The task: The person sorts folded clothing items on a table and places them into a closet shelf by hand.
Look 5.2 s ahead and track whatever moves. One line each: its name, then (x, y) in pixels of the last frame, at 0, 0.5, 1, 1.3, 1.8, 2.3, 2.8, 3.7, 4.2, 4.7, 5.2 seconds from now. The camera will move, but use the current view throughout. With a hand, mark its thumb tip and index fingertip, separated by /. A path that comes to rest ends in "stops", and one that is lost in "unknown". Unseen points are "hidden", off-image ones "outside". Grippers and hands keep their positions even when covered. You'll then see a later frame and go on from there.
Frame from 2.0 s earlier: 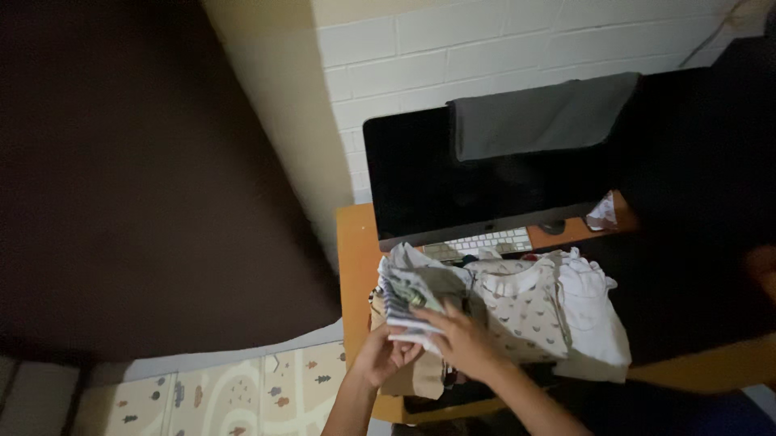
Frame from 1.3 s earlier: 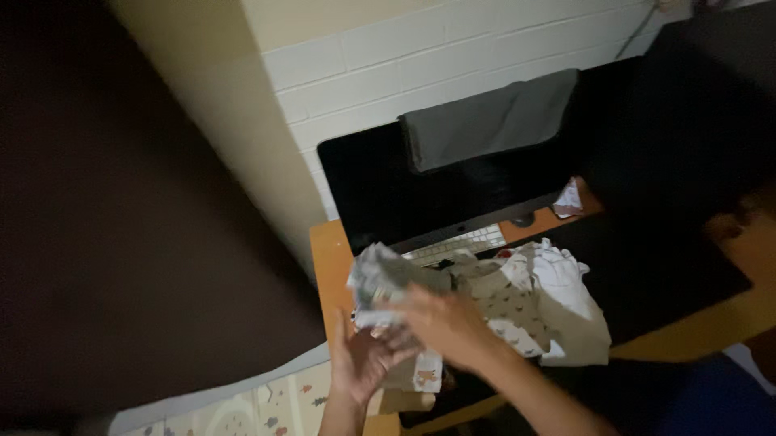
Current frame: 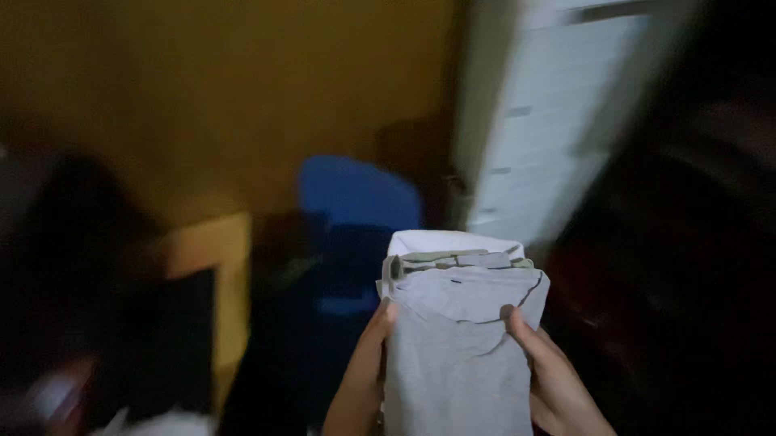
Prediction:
stack of folded shirts with grey top: (461, 339) (689, 351) outside outside outside hidden hidden hidden hidden hidden hidden
left hand: (394, 302)/(406, 301) (633, 272)/(627, 267) (769, 186)/(755, 188) outside outside outside outside outside (611, 142)/(600, 102) (505, 416)/(446, 396) outside
right hand: (515, 303)/(495, 316) (738, 362)/(765, 390) outside outside outside outside outside outside (624, 144)/(617, 109) (515, 337)/(476, 308) outside

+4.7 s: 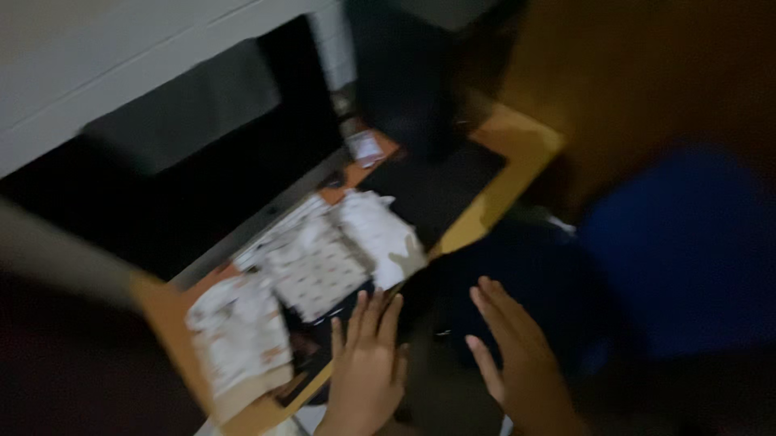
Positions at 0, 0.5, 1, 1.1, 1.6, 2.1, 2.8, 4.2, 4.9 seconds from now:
white garment with small dark pattern: (313, 266) (313, 266) (325, 240) (324, 241) (312, 297) (403, 298) outside hidden hidden
left hand: (401, 349)/(394, 292) (315, 392)/(288, 352) (312, 352)/(313, 331) (290, 327)/(315, 312) (305, 287)/(327, 282) (386, 299)/(390, 268) outside unknown
right hand: (471, 340)/(477, 289) (346, 292)/(306, 271) (332, 244)/(343, 235) (322, 229)/(322, 226) (333, 343)/(308, 299) (427, 293)/(441, 274) outside unknown

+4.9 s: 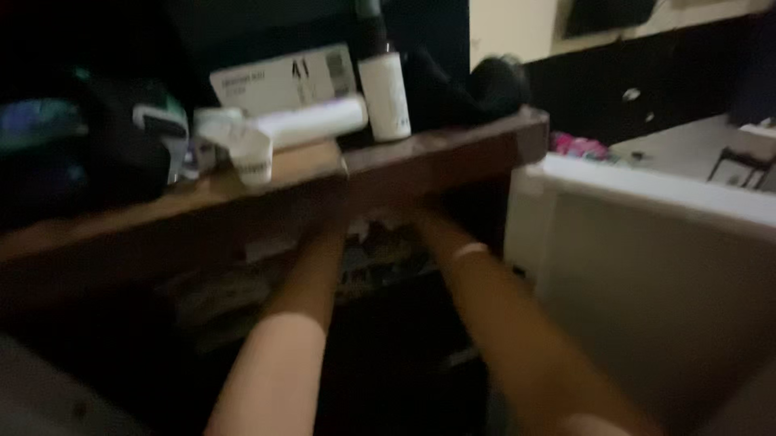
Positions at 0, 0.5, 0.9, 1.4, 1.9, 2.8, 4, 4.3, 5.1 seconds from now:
white garment with small dark pattern: (378, 223) (401, 241) hidden hidden hidden hidden hidden hidden hidden
left hand: (358, 194)/(341, 179) (317, 377)/(284, 337) unknown
right hand: (382, 197)/(394, 193) (371, 351)/(381, 282) outside unknown

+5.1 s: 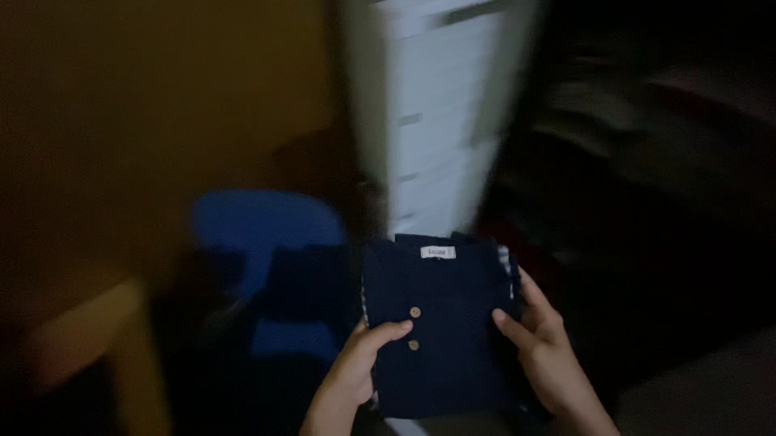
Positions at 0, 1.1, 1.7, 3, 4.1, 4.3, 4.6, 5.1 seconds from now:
navy buttoned shirt: (443, 327) outside hidden hidden hidden hidden hidden hidden
left hand: (407, 321)/(404, 311) outside outside outside (479, 210)/(448, 142) (380, 279)/(327, 223) outside/(102, 407) unknown
right hand: (494, 307)/(503, 269) outside outside outside (558, 183)/(577, 111) (469, 222)/(469, 150) (338, 307)/(319, 222) outside

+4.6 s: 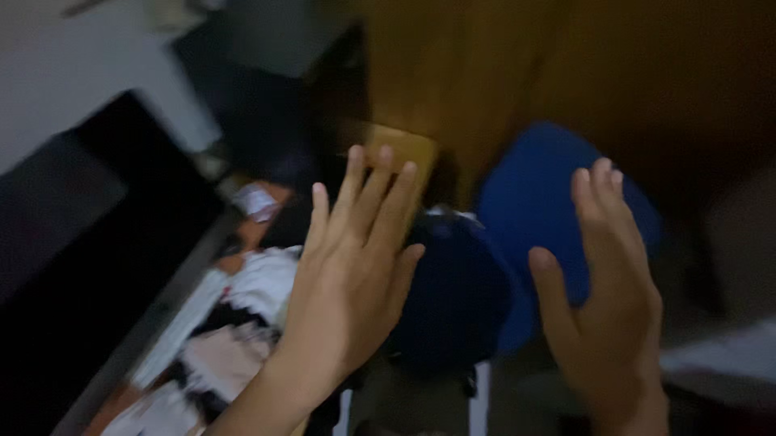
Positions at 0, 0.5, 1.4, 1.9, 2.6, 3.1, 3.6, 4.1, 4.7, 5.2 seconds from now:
cream shirt with orange animal print: (155, 414) (155, 414) (155, 414) outside outside outside (231, 365) (507, 359) outside outside
left hand: (414, 254)/(403, 172) (176, 308)/(120, 246) outside outside outside outside (224, 375)/(219, 339) (496, 358)/(492, 310) outside outside
right hand: (541, 249)/(592, 179) (283, 244)/(282, 177) outside outside outside (143, 399)/(155, 402) (279, 332)/(273, 319) (560, 371)/(546, 346) outside unknown

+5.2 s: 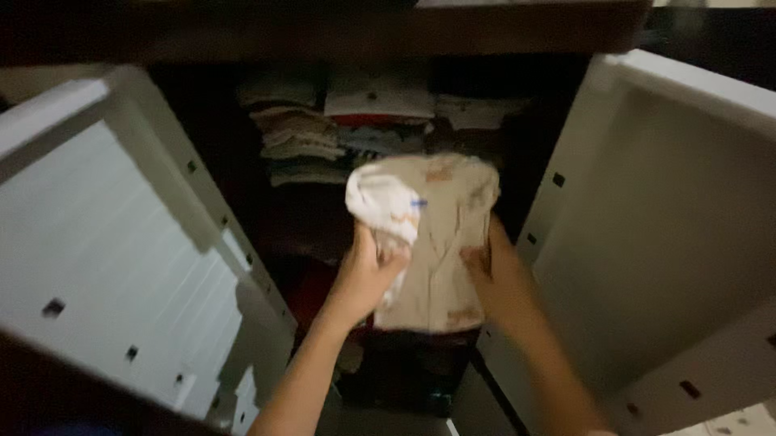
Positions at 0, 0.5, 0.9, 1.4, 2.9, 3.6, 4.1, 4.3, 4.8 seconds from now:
cream shirt with orange animal print: (424, 242) (449, 86) (421, 75) (313, 71) (443, 79) (436, 34) hidden hidden hidden
left hand: (408, 252)/(371, 197) (441, 59)/(423, 44) (395, 23)/(377, 20) outside (422, 54)/(416, 52) (376, 131)/(362, 70) outside/(73, 378) outside unknown

